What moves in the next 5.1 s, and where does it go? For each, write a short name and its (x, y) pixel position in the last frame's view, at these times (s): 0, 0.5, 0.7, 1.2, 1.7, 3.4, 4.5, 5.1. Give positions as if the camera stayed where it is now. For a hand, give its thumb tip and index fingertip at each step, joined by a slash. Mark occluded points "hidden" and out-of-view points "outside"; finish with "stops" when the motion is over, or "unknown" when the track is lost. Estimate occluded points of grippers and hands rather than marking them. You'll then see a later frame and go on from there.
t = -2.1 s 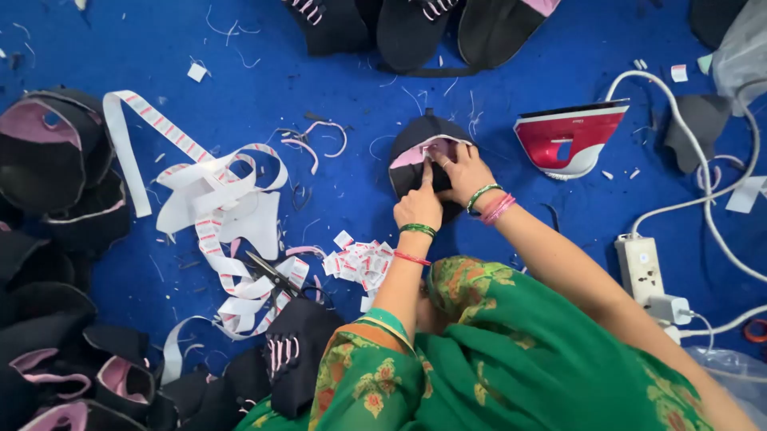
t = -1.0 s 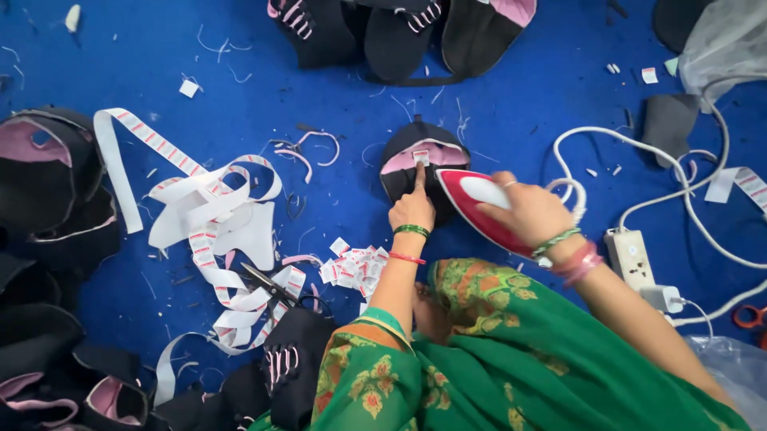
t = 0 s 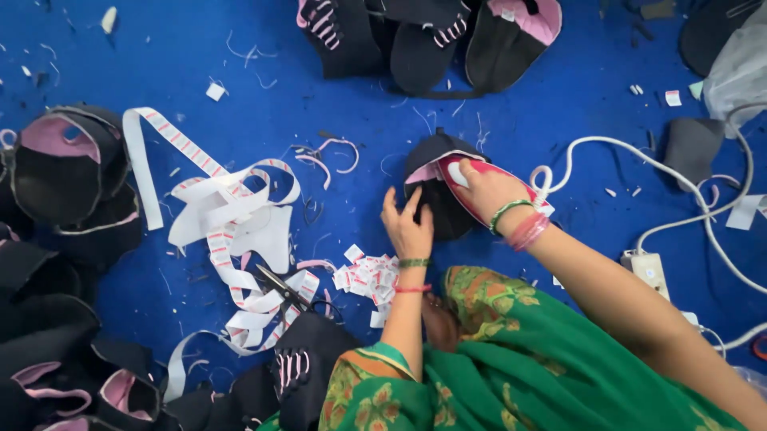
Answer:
red and white electric iron: (485, 192) (464, 188) (471, 200) (467, 191) (494, 207) (593, 248) hidden (581, 157)
black shoe upper with pink lining: (443, 183) (436, 182) (441, 183) (438, 184) (440, 184) (434, 222) hidden hidden
black shoe upper with pink lining: hidden hidden hidden hidden hidden hidden (154, 374) (435, 205)
small white label: hidden hidden hidden hidden (438, 175) (438, 210) hidden hidden
left hand: (425, 207)/(417, 186) (423, 211)/(410, 180) (425, 210)/(412, 178) (424, 213)/(414, 179) (427, 213)/(416, 181) (407, 203)/(421, 179) (162, 360)/(147, 342) (416, 243)/(424, 236)
right hand: (458, 187)/(464, 165) (439, 178)/(449, 155) (450, 194)/(455, 174) (444, 180)/(447, 160) (470, 198)/(481, 172) (562, 223)/(565, 190) unknown

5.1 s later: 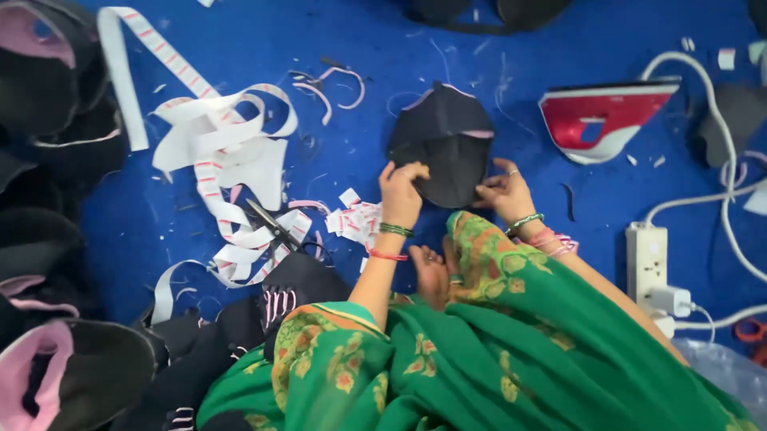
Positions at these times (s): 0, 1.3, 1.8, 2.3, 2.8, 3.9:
black shoe upper with pink lining: (441, 144) (468, 155) (473, 149) (463, 146) (458, 164) (460, 156)
small white label: hidden (599, 219) (538, 199) (477, 179) (445, 147) (460, 144)
left hand: (415, 180)/(425, 173) (460, 183)/(471, 139) (482, 181)/(493, 165) (475, 188)/(474, 180) (439, 139)/(440, 137) (456, 138)/(455, 132)
right hand: (482, 186)/(496, 160) (579, 218)/(584, 212) (576, 208)/(583, 209) (476, 182)/(482, 175) (482, 155)/(472, 133) (477, 208)/(463, 192)

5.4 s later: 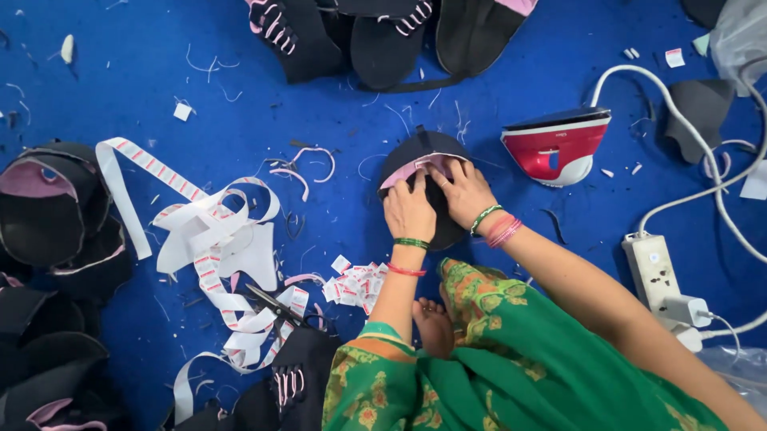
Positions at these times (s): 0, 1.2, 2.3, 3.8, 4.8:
red and white electric iron: (555, 147) (555, 147) (555, 147) (531, 182) (468, 188)
left hand: (420, 194)/(421, 168) (412, 182)/(414, 152) (417, 184)/(415, 150) (422, 193)/(418, 154) (414, 191)/(392, 167)
right hand: (448, 192)/(429, 165) (448, 173)/(426, 145) (431, 162)/(422, 150) (532, 183)/(552, 166) (451, 175)/(455, 144)

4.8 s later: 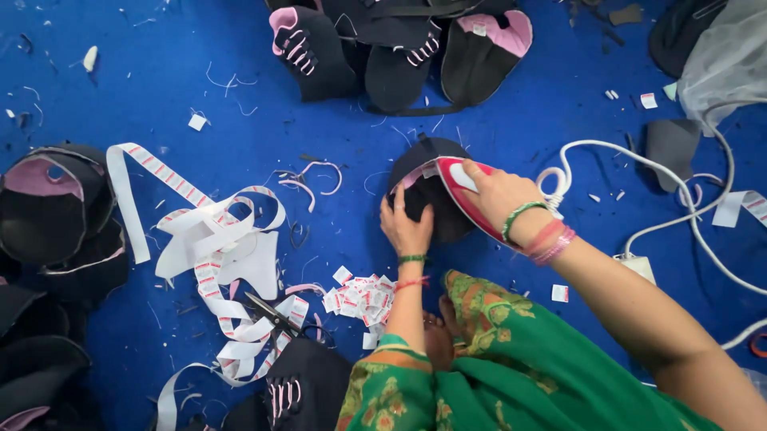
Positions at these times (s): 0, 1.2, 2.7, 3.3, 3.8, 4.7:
red and white electric iron: (482, 200) (471, 209) (462, 216) (471, 227) (533, 262) (547, 160)
black shoe upper with pink lining: (431, 189) (437, 201) (434, 213) (433, 206) (408, 226) hidden
left hand: (422, 207)/(403, 182) (418, 215)/(408, 180) (419, 229)/(406, 194) (415, 224)/(400, 188) (384, 196)/(381, 171) (233, 430)/(227, 419)
right hand: (462, 191)/(466, 162) (449, 192)/(454, 170) (446, 197)/(447, 176) (457, 213)/(463, 192) (505, 234)/(499, 205) (536, 164)/(552, 149)

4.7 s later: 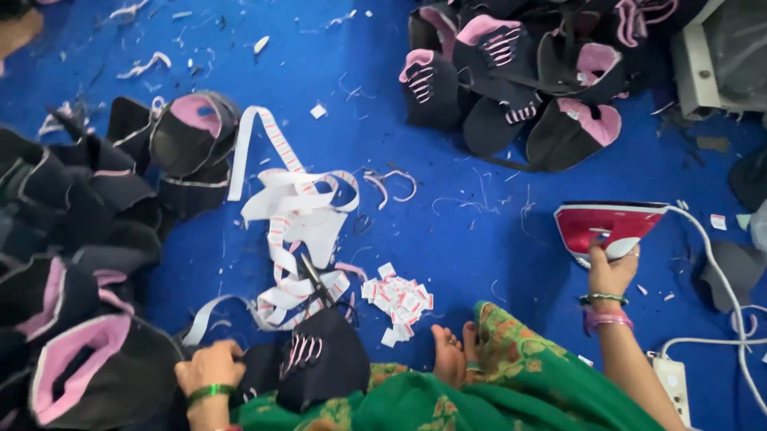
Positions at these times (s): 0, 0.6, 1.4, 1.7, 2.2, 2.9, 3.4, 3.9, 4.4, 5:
black shoe upper with pink lining: (249, 377) (71, 193) (484, 258) (475, 260) (463, 256) (464, 256) (470, 254) (479, 255) (513, 271) (496, 266)
small white label: (585, 360) (585, 360) (585, 360) (585, 360) (585, 360) (585, 360) (585, 360) (585, 360) (622, 365) (491, 295)
left hand: (239, 367)/(237, 356) (92, 254)/(75, 248) (459, 246)/(457, 217) (452, 238)/(461, 212) (438, 235)/(438, 214) (437, 275)/(427, 244) (441, 288)/(436, 242) (453, 289)/(468, 251) (480, 300)/(492, 278) (484, 293)/(488, 285)
right hand: (593, 241)/(613, 232) (587, 265)/(603, 264) (487, 306)/(496, 293) (495, 315)/(513, 317) (471, 314)/(464, 257) (474, 304)/(464, 257) (480, 302)/(485, 263) (499, 308)/(513, 270) (609, 377)/(622, 377) (492, 298)/(495, 293)

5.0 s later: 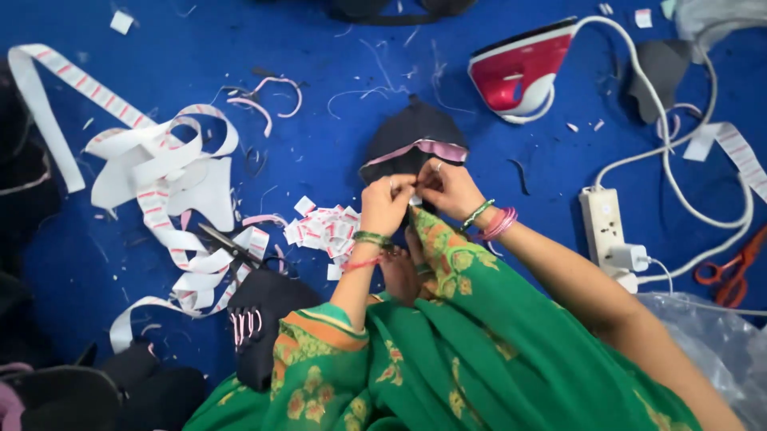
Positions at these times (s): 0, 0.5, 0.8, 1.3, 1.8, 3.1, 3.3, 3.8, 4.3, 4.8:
red and white electric iron: (519, 72) (519, 72) (519, 72) (519, 72) (519, 72) (519, 72) (519, 72) (519, 72) (498, 70) (435, 133)
black shoe upper with pink lining: (415, 150) (391, 143) (390, 140) (391, 142) (391, 138) (387, 133) (386, 134) (387, 130) (381, 122) (380, 129)
small white label: (415, 195) (383, 132) (387, 127) (389, 127) (381, 122) (371, 121) stops
left hand: (411, 186)/(412, 174) (372, 124)/(370, 120) (378, 122)/(375, 119) (380, 123)/(378, 119) (378, 131)/(376, 119) (374, 150)/(374, 121) (374, 149)/(374, 120) (376, 144)/(373, 119) (385, 153)/(368, 113) (386, 156)/(370, 115)
right hand: (420, 188)/(423, 180) (412, 162)/(394, 131) (412, 164)/(397, 131) (412, 164)/(398, 134) (411, 159)/(392, 123) (410, 149)/(384, 116) (410, 149)/(385, 114) (472, 140)/(484, 125) (503, 86)/(523, 74) (396, 140)/(397, 108)

